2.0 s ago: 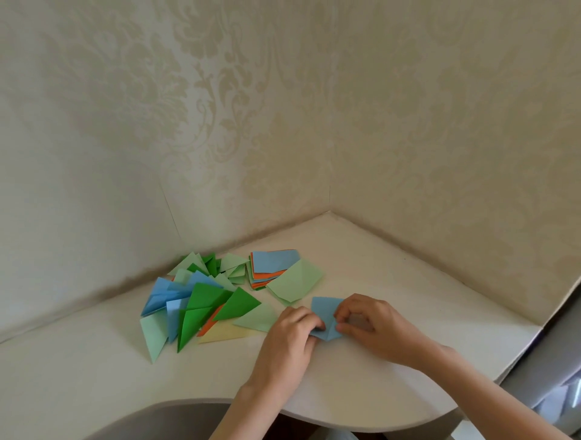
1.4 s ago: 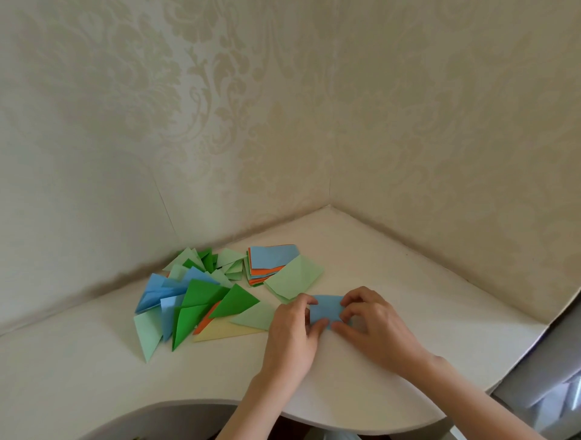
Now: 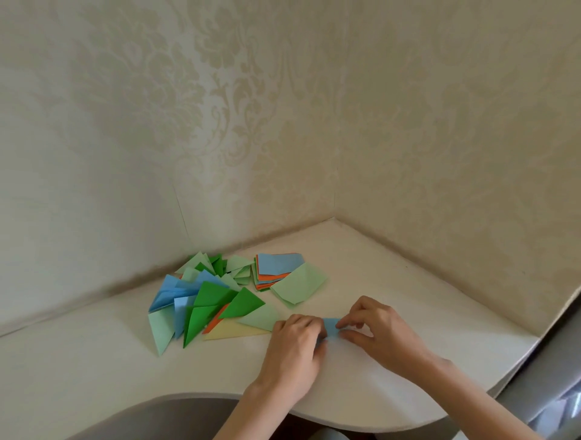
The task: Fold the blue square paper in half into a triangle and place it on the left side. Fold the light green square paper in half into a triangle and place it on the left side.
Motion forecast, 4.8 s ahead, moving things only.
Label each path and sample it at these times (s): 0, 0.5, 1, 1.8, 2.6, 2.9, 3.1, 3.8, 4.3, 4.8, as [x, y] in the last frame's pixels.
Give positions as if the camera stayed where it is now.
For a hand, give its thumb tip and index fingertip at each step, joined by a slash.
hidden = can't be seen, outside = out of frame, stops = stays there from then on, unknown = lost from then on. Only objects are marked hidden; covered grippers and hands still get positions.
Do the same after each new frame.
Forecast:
blue square paper: [330, 327] [322, 323] [319, 324] [326, 325] [256, 318] [257, 320] [246, 326] stops
light green square paper: [300, 282] [300, 282] [300, 282] [300, 282] [292, 282] [294, 283] [306, 282] [345, 306] [344, 315] [337, 314]
left hand: [327, 333]/[326, 330] [316, 330]/[305, 335] [309, 329]/[302, 323] [330, 330]/[316, 308] [248, 308]/[252, 298] [249, 315]/[256, 300] [289, 310]/[292, 296] [336, 324]/[333, 323] [328, 323]/[336, 321] [317, 332]/[331, 317]
right hand: [339, 330]/[336, 326] [329, 322]/[338, 326] [327, 327]/[333, 314] [339, 326]/[336, 321] [294, 301]/[291, 289] [304, 297]/[300, 295] [323, 299]/[321, 297] [339, 327]/[341, 317] [353, 331]/[345, 311] [348, 323]/[350, 326]

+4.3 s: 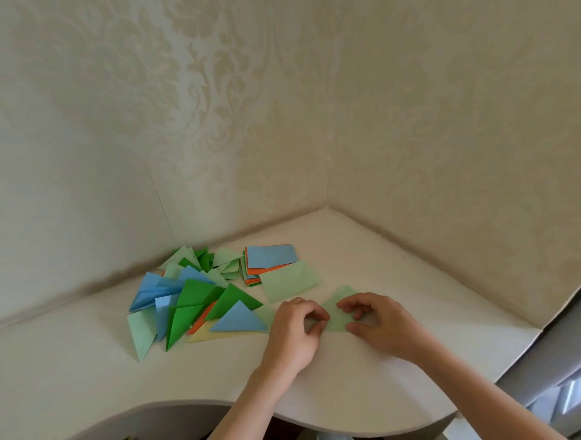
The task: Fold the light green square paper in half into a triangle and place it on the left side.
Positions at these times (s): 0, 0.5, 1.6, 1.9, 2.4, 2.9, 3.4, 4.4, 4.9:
light green square paper: [339, 310] [331, 310] [323, 311] [323, 314] [329, 318] [327, 323] [319, 319] [316, 320] [322, 317]
left hand: [322, 319]/[329, 317] [310, 330]/[324, 314] [327, 317]/[311, 307] [319, 319]/[311, 307] [299, 317]/[316, 314] [338, 338]/[322, 337] [305, 335]/[297, 336] [292, 334]/[304, 314] [308, 315]/[314, 293]
right hand: [348, 327]/[340, 307] [343, 320]/[344, 323] [329, 324]/[340, 330] [328, 331]/[332, 313] [353, 327]/[334, 300] [336, 332]/[334, 326] [326, 323]/[336, 322] [337, 323]/[339, 320] [335, 323]/[337, 319]

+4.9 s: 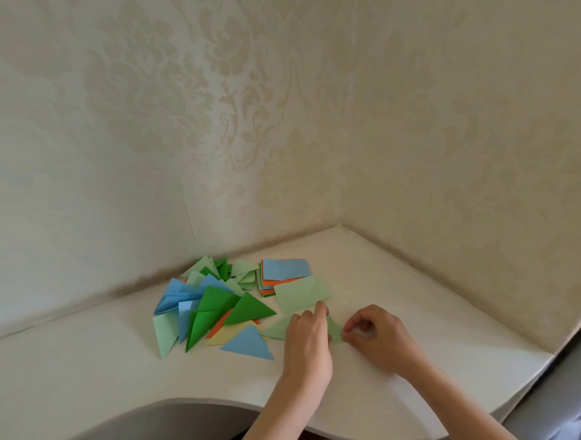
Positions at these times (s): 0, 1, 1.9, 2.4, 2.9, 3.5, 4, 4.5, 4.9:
light green square paper: [332, 329] [280, 307] [247, 325] stops
light green square paper: [302, 293] [312, 293] [357, 319] [357, 318] [356, 319] [355, 319] [354, 318] [355, 317] [359, 322]
left hand: [319, 327]/[325, 306] [272, 303]/[273, 295] [349, 334]/[345, 335] [350, 327]/[344, 329] [344, 327]/[347, 326] [340, 337]/[348, 322] [342, 329]/[347, 331] [353, 320]/[351, 309] [347, 325]/[347, 315]
right hand: [345, 336]/[347, 332] [340, 280]/[337, 278] [357, 329]/[357, 324] [354, 331]/[358, 331] [360, 334]/[357, 323] [350, 325]/[361, 327] [354, 324]/[359, 326] [357, 328]/[368, 335] [358, 333]/[361, 310]

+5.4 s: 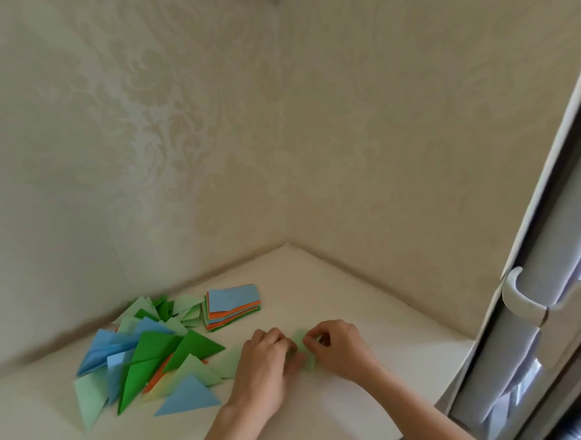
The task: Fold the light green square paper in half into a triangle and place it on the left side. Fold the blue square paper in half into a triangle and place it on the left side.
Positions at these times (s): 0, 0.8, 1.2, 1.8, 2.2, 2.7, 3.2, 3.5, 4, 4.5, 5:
light green square paper: [303, 347] [283, 350] [283, 348] [286, 353] [290, 351] [256, 336] [191, 355] [191, 356] stops
blue square paper: [233, 298] [233, 298] [233, 298] [233, 298] [233, 298] [233, 298] [227, 299] [228, 304] [241, 297] [291, 338] [291, 334]
left hand: [304, 345]/[302, 340] [282, 359]/[271, 364] [284, 346]/[273, 344] [264, 346]/[275, 346] [286, 337]/[275, 325] [255, 330]/[254, 320] [195, 358]/[190, 348] [193, 362]/[189, 347] [202, 345]/[202, 331] [282, 360]/[287, 350] [287, 351]/[283, 353]
right hand: [307, 334]/[307, 341] [290, 347]/[302, 350] [289, 350]/[303, 344] [307, 349]/[306, 349] [306, 349]/[307, 349] [299, 337]/[301, 335] [235, 306]/[234, 284] [235, 310]/[234, 300] [256, 299]/[251, 301] [310, 342]/[298, 344] [290, 346]/[299, 351]

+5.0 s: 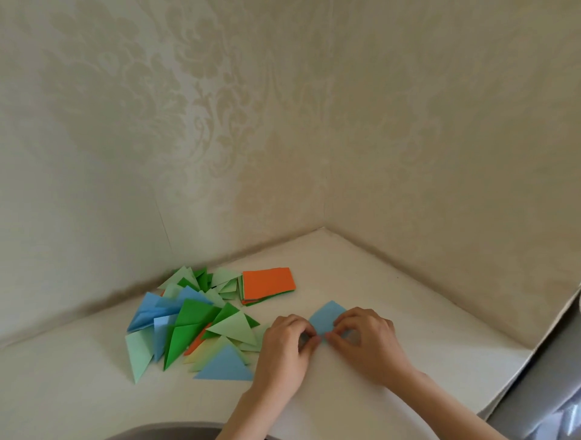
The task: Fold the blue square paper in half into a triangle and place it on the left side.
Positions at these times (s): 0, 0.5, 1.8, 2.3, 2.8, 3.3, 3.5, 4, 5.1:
blue square paper: [326, 318] [325, 321] [326, 332] [325, 331] [329, 337] [332, 340] [328, 338] [317, 336] [319, 336]
left hand: [321, 335]/[317, 336] [313, 332]/[315, 325] [318, 342]/[320, 338] [325, 340]/[317, 321] [307, 335]/[317, 335] [342, 356]/[328, 348] [318, 347]/[325, 346] [310, 342]/[302, 347] [319, 330]/[307, 318]
right hand: [325, 331]/[333, 336] [325, 331]/[327, 321] [327, 352]/[334, 355] [324, 346]/[337, 345] [343, 349]/[333, 321] [346, 346]/[337, 342] [334, 348]/[330, 341] [324, 333]/[334, 339] [333, 337]/[334, 332]

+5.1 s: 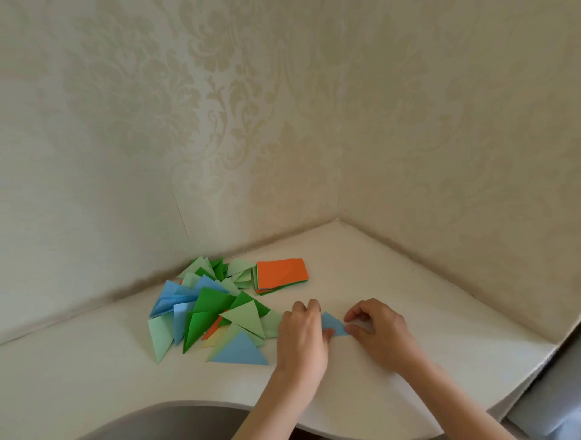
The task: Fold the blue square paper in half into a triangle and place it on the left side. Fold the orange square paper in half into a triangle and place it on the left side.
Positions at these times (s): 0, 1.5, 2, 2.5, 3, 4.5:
blue square paper: [331, 325] [243, 311] [235, 314] stops
orange square paper: [281, 273] [271, 273] [319, 309] [342, 309] [343, 311] [332, 318]
left hand: [332, 319]/[319, 307] [238, 303]/[234, 291] [311, 316]/[316, 311] [338, 329]/[333, 329] [336, 328]/[333, 323] [330, 320]/[324, 308]
right hand: [345, 326]/[346, 321] [281, 278]/[279, 285] [325, 304]/[324, 305] [342, 333]/[344, 329] [337, 330]/[341, 315] [337, 332]/[345, 337]

